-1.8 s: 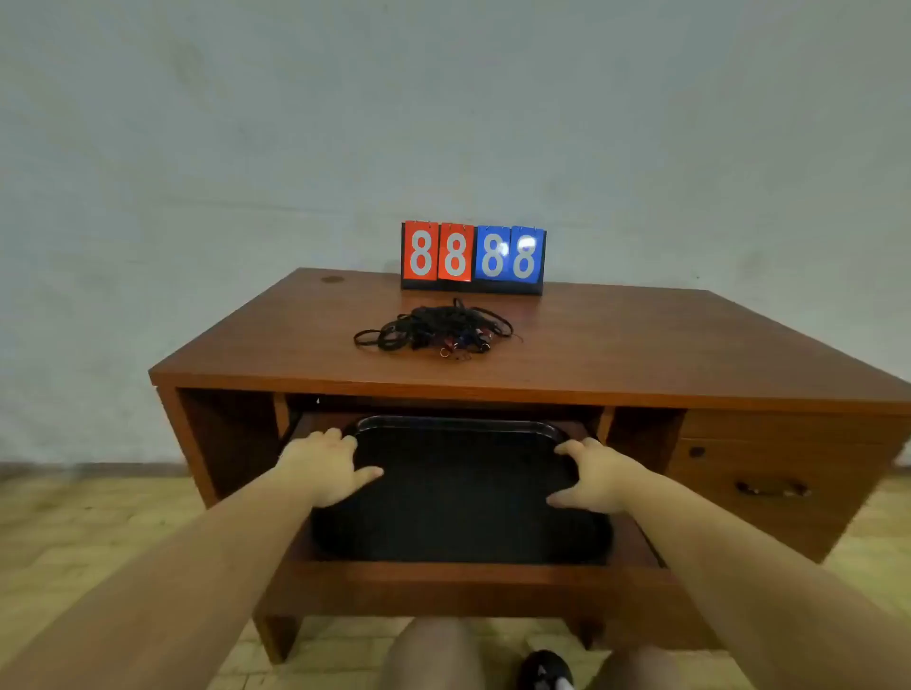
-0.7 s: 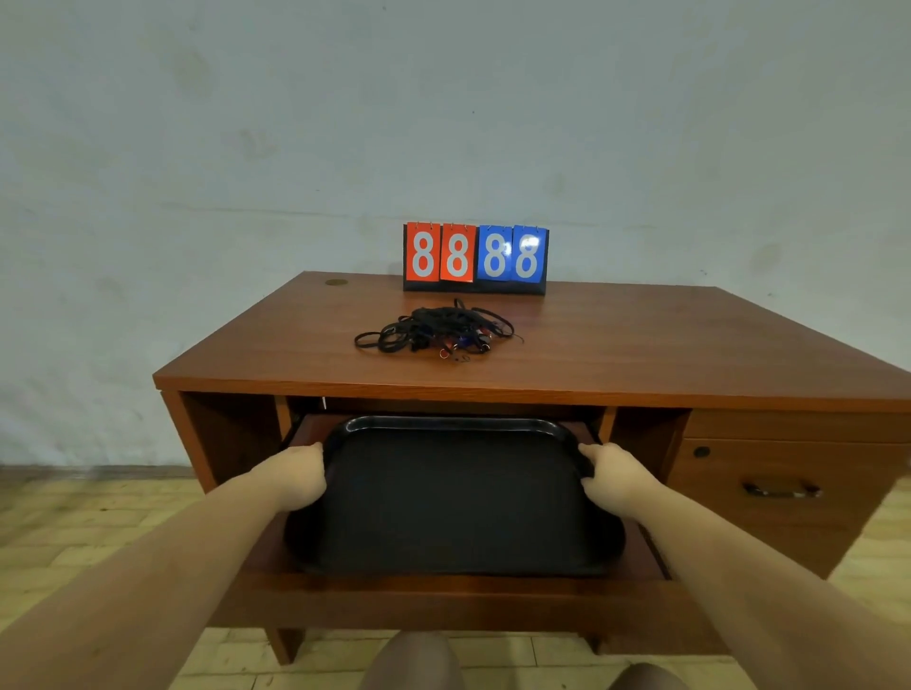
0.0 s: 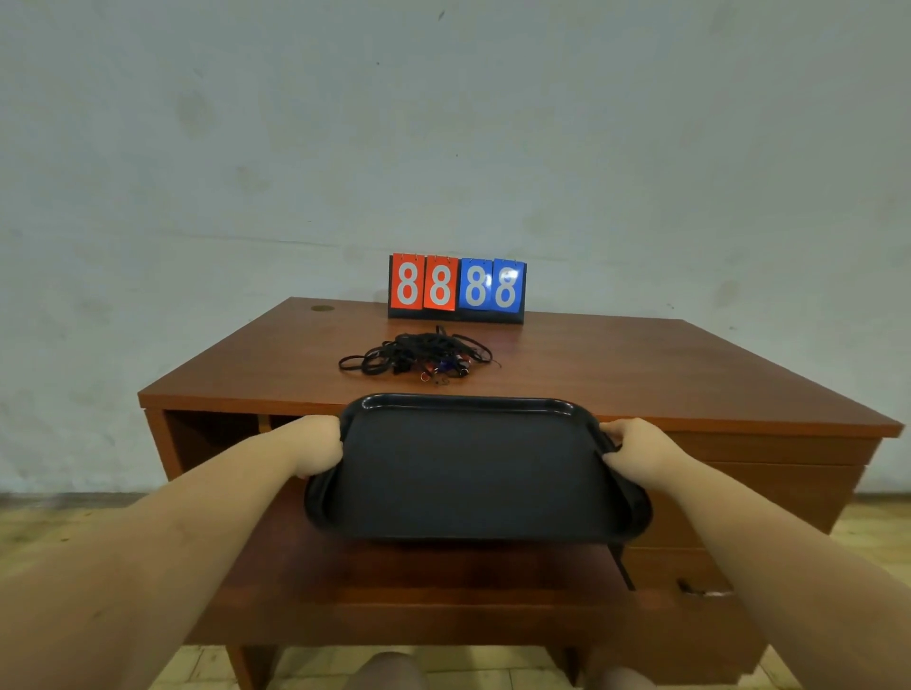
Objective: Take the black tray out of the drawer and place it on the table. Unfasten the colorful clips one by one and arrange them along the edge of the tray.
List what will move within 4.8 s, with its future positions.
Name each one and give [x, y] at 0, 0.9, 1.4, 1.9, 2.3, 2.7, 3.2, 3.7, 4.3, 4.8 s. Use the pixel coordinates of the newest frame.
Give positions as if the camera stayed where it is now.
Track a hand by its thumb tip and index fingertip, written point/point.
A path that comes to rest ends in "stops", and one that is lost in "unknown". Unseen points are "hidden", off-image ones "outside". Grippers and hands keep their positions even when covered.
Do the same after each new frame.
black tray: [474, 468] [591, 406] [591, 389] [571, 377] [583, 375] stops
bundle of black ropes: [420, 353] [420, 353] [420, 353] [420, 353] [420, 353] [420, 353] [420, 353] [421, 346] [426, 357] [404, 287]
left hand: [336, 442]/[340, 450] [480, 386]/[480, 396] [496, 371]/[497, 377] [487, 355]/[482, 357] [445, 346]/[447, 334] [409, 383]/[412, 371] [421, 374]/[416, 346] [414, 341]/[410, 325] [416, 344]/[418, 333] [393, 266]/[396, 259]
right hand: [602, 450]/[588, 430] [690, 397]/[676, 399] [683, 384]/[669, 378] [640, 371]/[645, 352] [512, 363]/[511, 344] [427, 378]/[429, 364] [428, 369]/[429, 369] [434, 335]/[436, 337] [439, 345]/[437, 340] [423, 257]/[424, 254]

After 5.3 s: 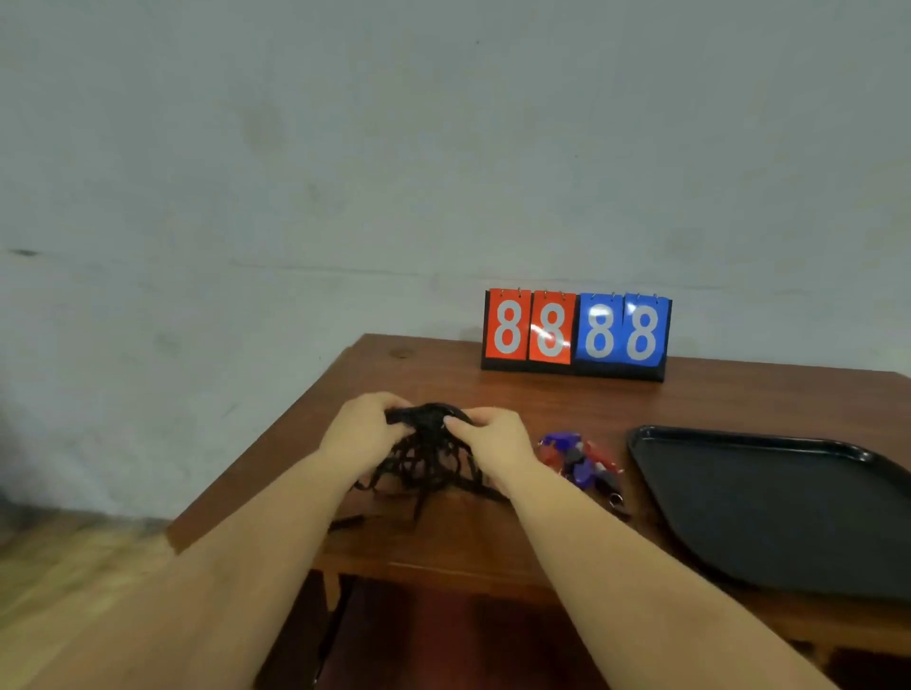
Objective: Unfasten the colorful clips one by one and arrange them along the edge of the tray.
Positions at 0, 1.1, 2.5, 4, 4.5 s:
bundle of black ropes: [427, 441] [390, 480] stops
red whistle clip: hidden hidden [680, 469] [659, 440] [655, 445]
black whistle clip: [608, 485] [607, 477] [726, 486] [677, 447] [678, 451]
left hand: [414, 422]/[414, 408] [575, 470]/[555, 459] [688, 475]/[684, 443] [671, 432]/[656, 423] [572, 495]/[562, 465]
right hand: [448, 417]/[450, 412] [595, 477]/[596, 459] [711, 486]/[723, 464] [676, 428]/[679, 434] [610, 483]/[606, 462]

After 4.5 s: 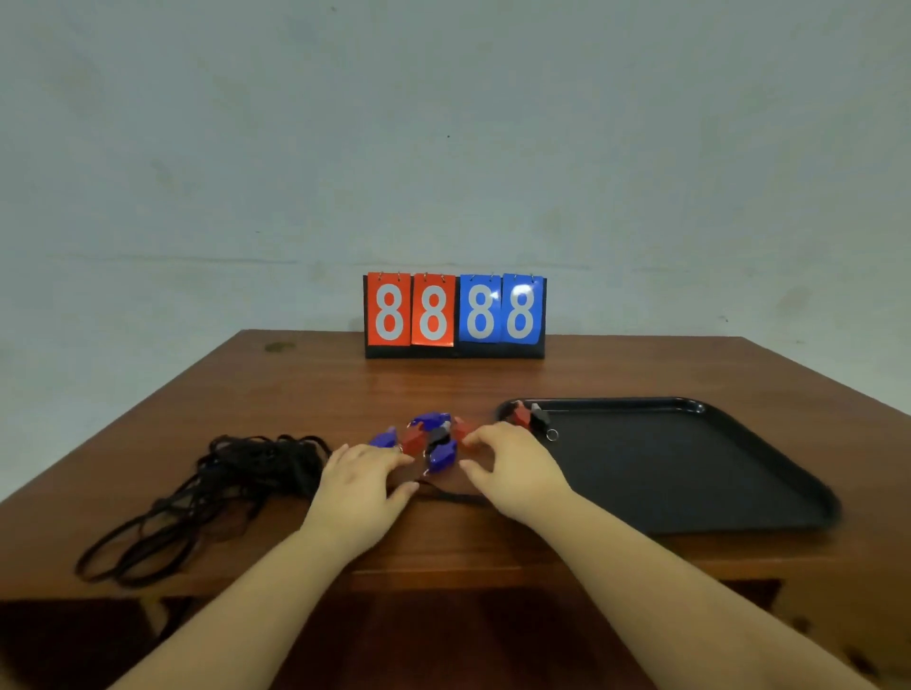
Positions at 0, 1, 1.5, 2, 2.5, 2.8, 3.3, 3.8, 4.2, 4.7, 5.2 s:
black whistle clip: [378, 468] [375, 473] [361, 444] [421, 423] [471, 423] [539, 430] [571, 479] [575, 465] [579, 407] [567, 415] [554, 418]
blue whistle clip: [441, 455] [450, 455] [446, 438] [463, 433] [504, 419] [591, 416] [619, 472] [612, 467] [605, 410] [583, 413] [578, 416]
left hand: [422, 473]/[417, 444] [384, 474]/[379, 439] [370, 465]/[353, 417] [436, 436]/[412, 383] [474, 444]/[482, 407] [554, 436]/[532, 404] [601, 455]/[566, 426] [583, 471]/[575, 437] [592, 408]/[578, 391] [575, 410]/[558, 397] [560, 384]/[555, 384]
right hand: [460, 456]/[460, 435] [437, 457]/[432, 429] [436, 454]/[446, 408] [461, 432]/[464, 404] [496, 420]/[511, 384] [581, 424]/[591, 382] [610, 480]/[607, 433] [608, 475]/[602, 443] [599, 416]/[599, 395] [578, 415]/[580, 398] [577, 409]/[578, 391]

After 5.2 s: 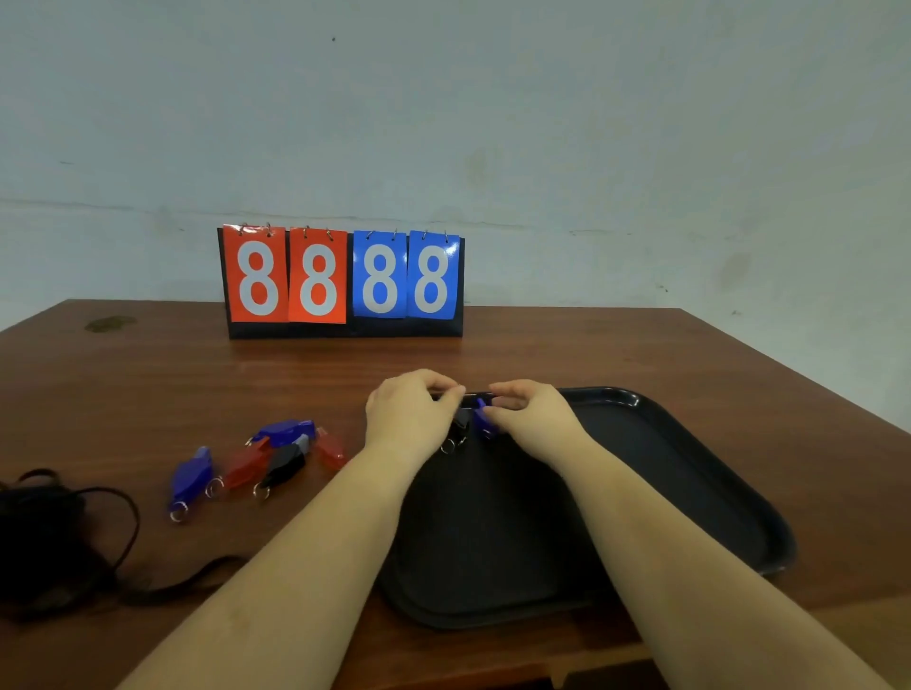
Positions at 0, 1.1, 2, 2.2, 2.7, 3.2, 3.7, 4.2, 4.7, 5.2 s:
blue whistle clip: [191, 479] [189, 483] [183, 461] [192, 441] [367, 397] [527, 408] [516, 413] [510, 415] stops
red whistle clip: [246, 467] [245, 472] [256, 464] [253, 443] [442, 392] [575, 407] [544, 411] [533, 416] stops
left hand: [460, 379]/[456, 379] [201, 458]/[206, 440] [195, 462]/[193, 422] [201, 456]/[202, 412] [380, 414]/[381, 360] [546, 423]/[533, 382] [539, 414]/[518, 387] [527, 422]/[527, 398] [428, 402]/[428, 355] [260, 443]/[267, 399]
right hand: [483, 410]/[488, 384] [199, 473]/[220, 440] [244, 465]/[242, 447] [240, 452]/[231, 433] [432, 402]/[442, 372] [571, 416]/[572, 391] [540, 415]/[539, 398] [532, 415]/[533, 400] [482, 416]/[484, 390] [260, 484]/[276, 442]

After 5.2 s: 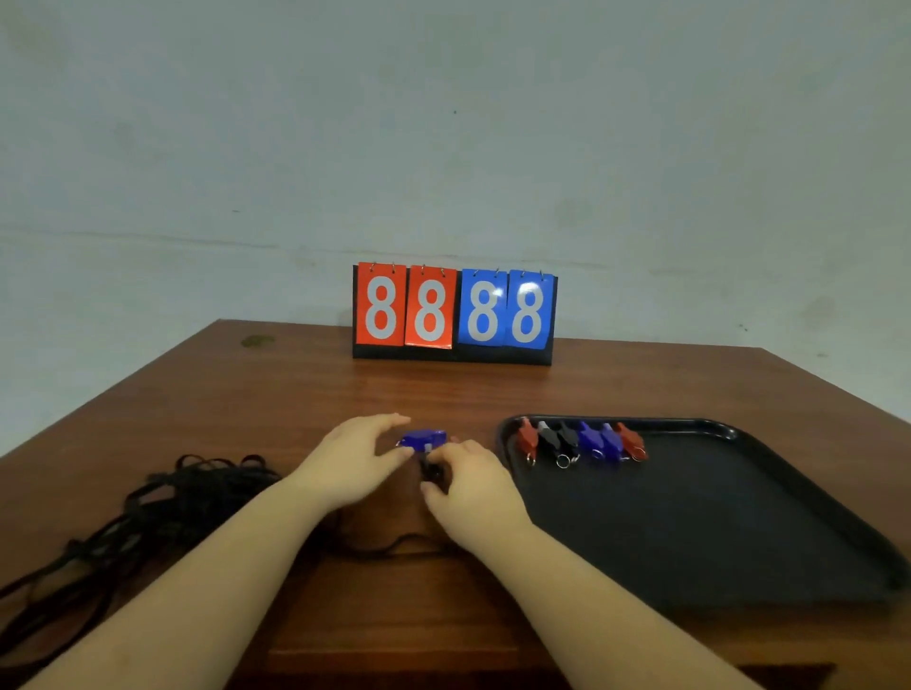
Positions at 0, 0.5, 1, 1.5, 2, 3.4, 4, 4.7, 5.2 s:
blue whistle clip: [423, 440] [419, 443] [408, 445] [415, 408] [613, 441] [650, 436] stops
black whistle clip: [433, 468] [435, 462] [452, 447] [465, 421] [675, 441] [664, 436] stops
red whistle clip: [462, 458] [462, 458] [462, 458] [462, 458] [462, 458] [462, 458] [462, 458] [449, 451] [514, 428]
left hand: [413, 445]/[412, 409] [399, 436]/[404, 420] [413, 450]/[418, 413] [425, 423]/[421, 379] [628, 456]/[612, 410] [663, 437]/[645, 416] [480, 432]/[478, 411] [449, 459]/[451, 429] [493, 412]/[501, 403]
right hand: [420, 477]/[425, 445] [427, 462]/[426, 439] [450, 450]/[454, 411] [459, 435]/[469, 401] [667, 454]/[673, 429] [664, 441]/[666, 426] [552, 440]/[551, 419] [459, 459]/[453, 441] [530, 442]/[520, 415]

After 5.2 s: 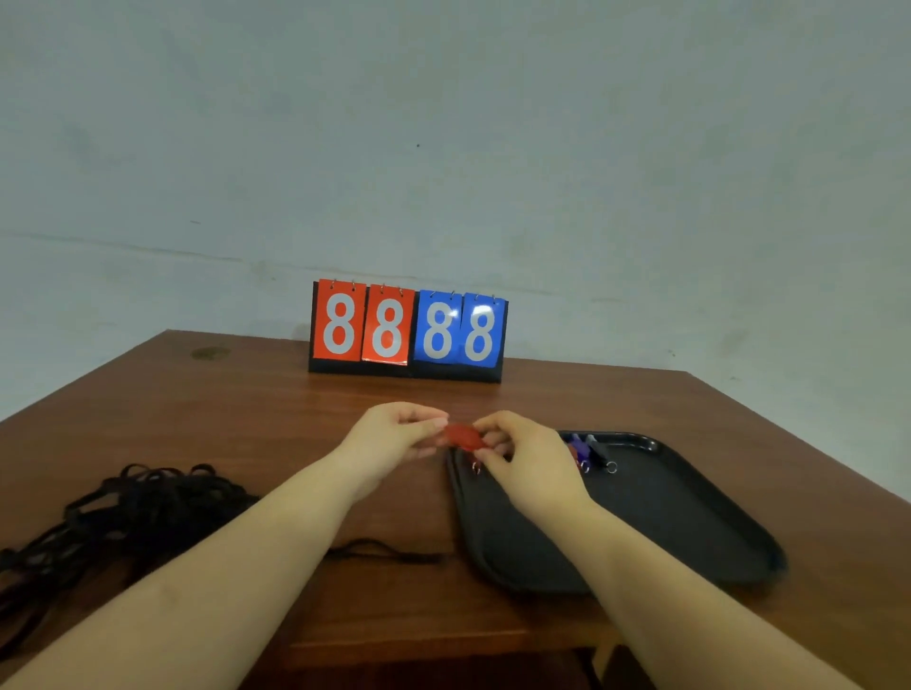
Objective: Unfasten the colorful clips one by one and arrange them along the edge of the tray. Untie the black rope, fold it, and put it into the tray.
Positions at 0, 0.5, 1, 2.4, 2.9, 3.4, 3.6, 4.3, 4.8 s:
bundle of black ropes: [142, 515] [142, 515] [142, 515] [142, 515] [199, 506] [307, 467] [302, 472] [299, 497] [299, 497]
red whistle clip: [463, 437] [619, 457] [639, 446] [615, 453] [615, 453] [615, 453] [615, 453] hidden hidden
single black cord: hidden hidden hidden hidden hidden hidden [378, 464] [405, 443] [423, 396]
left hand: [444, 422]/[451, 414] [604, 446]/[613, 430] [616, 447]/[631, 426] [326, 513]/[345, 474] [133, 561]/[137, 498] [294, 493]/[291, 458] [266, 476]/[267, 459] [408, 410]/[413, 404] [390, 411]/[386, 444]
right hand: [476, 449]/[468, 425] [621, 466]/[621, 446] [639, 451]/[647, 449] [390, 513]/[399, 479] [231, 556]/[268, 489] [331, 499]/[343, 470] [349, 485]/[371, 456] [411, 365]/[404, 346] [464, 347]/[455, 332]

